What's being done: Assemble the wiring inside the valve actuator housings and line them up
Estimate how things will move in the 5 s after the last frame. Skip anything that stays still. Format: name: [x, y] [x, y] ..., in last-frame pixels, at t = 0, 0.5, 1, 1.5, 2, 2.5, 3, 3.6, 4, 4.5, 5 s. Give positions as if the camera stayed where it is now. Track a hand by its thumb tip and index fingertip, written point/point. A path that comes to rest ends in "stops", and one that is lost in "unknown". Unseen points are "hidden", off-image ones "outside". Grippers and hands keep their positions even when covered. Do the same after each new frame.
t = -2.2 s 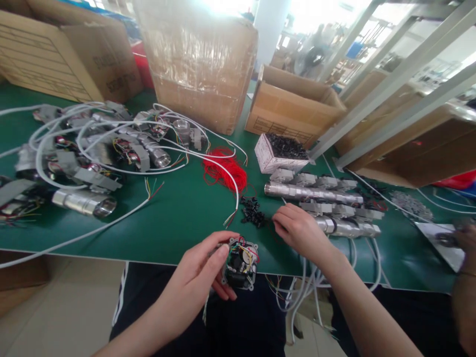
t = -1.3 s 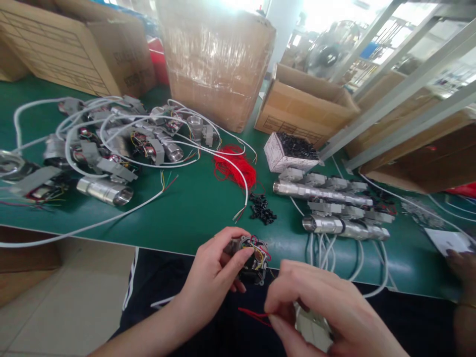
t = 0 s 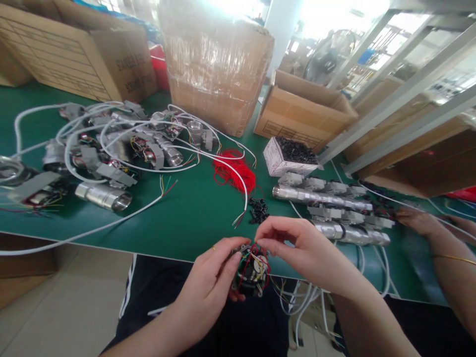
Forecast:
left hand: [241, 252]/[253, 249] [256, 271]/[252, 247] [256, 270]/[252, 246] [243, 259]/[254, 243] [238, 257]/[252, 241] [232, 248]/[252, 249] [245, 246]/[251, 249] [246, 243]/[253, 252] stops
right hand: [256, 240]/[260, 251] [261, 244]/[263, 253] [252, 239]/[255, 249] [247, 239]/[252, 246] [254, 245]/[241, 249] [239, 244]/[240, 257] [265, 247]/[265, 255] [254, 240]/[257, 250] [247, 245]/[252, 249] [254, 247]/[260, 250] [264, 265]/[266, 254]

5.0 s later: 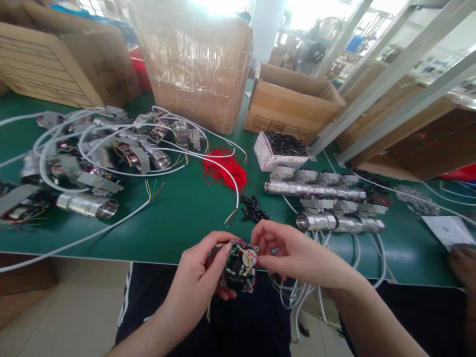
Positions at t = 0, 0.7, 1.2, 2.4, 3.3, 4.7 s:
steel valve with grey actuator and white cable: [239, 266] [239, 260] [239, 259] [240, 248] [287, 214] [285, 211]
thin red rubber gasket: [242, 265] [243, 260] [241, 259] [244, 245] hidden hidden
left hand: [236, 243]/[240, 245] [237, 273]/[236, 231] [239, 285]/[236, 235] [248, 262]/[234, 235] [255, 216]/[261, 223] [248, 218]/[248, 222]
right hand: [253, 263]/[255, 252] [247, 275]/[246, 251] [245, 284]/[246, 251] [246, 279]/[260, 244] [279, 214]/[304, 204] [281, 216]/[288, 207]

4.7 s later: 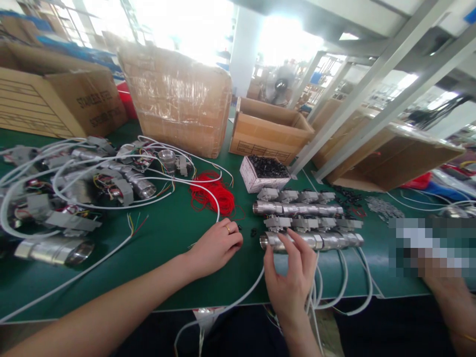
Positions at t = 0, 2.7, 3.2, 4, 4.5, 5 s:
steel valve with grey actuator and white cable: [174, 162] hidden hidden [207, 316] [220, 298] [223, 289]
pile of small black plastic parts: [235, 234] [211, 243] stops
right hand: [271, 244]/[276, 234] [252, 262]/[240, 255] [250, 265]/[242, 261] [222, 318]/[210, 283] [206, 331]/[230, 281] [214, 309]/[233, 273]

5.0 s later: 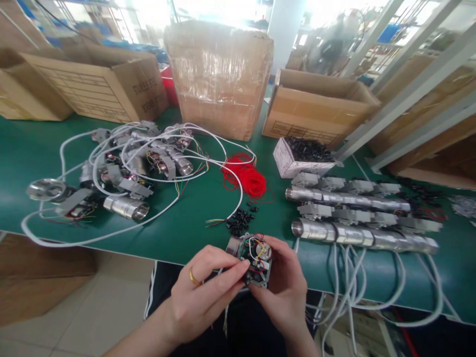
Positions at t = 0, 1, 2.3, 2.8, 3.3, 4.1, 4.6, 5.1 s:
steel valve with grey actuator and white cable: [251, 261] [257, 260] [260, 258] [256, 263] [259, 264] [255, 259] [256, 264] [249, 273]
left hand: [237, 276]/[250, 268] [255, 269]/[264, 250] [264, 255]/[276, 264] [240, 249]/[244, 258] [248, 255]/[252, 264] [262, 273]/[258, 233] [264, 290]/[264, 243] [250, 296]/[256, 248]
right hand: [244, 273]/[265, 246] [251, 275]/[270, 237] [250, 272]/[267, 237] [254, 278]/[267, 244] [253, 276]/[267, 244] [255, 277]/[266, 242] [256, 276]/[266, 242] [261, 214]/[252, 207]

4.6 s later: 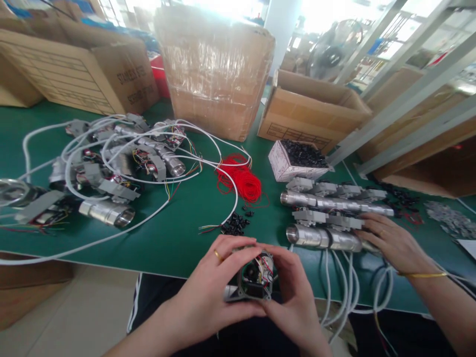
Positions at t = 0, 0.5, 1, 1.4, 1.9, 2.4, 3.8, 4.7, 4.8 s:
steel valve with grey actuator and white cable: [253, 277] [246, 287] [246, 286] [246, 285] [240, 292] [239, 292] [241, 291] [241, 286] [240, 287]
small black plastic clip: hidden hidden [244, 215] [261, 225] hidden hidden hidden hidden hidden
left hand: [262, 306]/[263, 256] [246, 311]/[254, 261] [248, 324]/[254, 260] [250, 317]/[254, 258] [252, 321]/[253, 267] [252, 322]/[251, 269] [253, 316]/[255, 261] stops
right hand: [252, 288]/[263, 252] [257, 220]/[248, 213] [250, 218]/[240, 219] [262, 230]/[257, 229] [247, 286]/[250, 319] [251, 289]/[251, 315] [256, 282]/[256, 299] [254, 275]/[250, 293] [248, 276]/[255, 299]

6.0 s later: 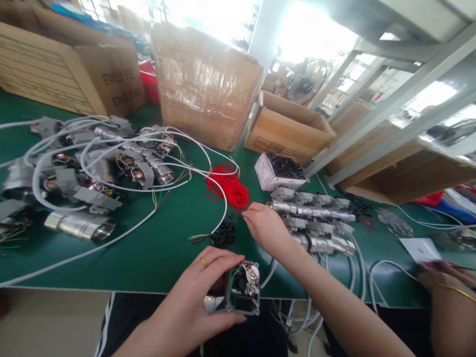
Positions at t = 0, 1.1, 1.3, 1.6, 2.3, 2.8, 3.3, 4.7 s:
steel valve with grey actuator and white cable: [239, 289] hidden hidden hidden [247, 288] [242, 292] [241, 299] [245, 302]
thin red rubber gasket: hidden hidden hidden hidden [309, 280] [281, 320] [248, 303] [250, 298]
right hand: [248, 216]/[245, 224] [259, 247]/[274, 241] [265, 247]/[281, 242] [278, 256]/[290, 247] [304, 262]/[304, 266] [308, 330]/[300, 328] [256, 284]/[261, 294] [260, 284]/[264, 284]

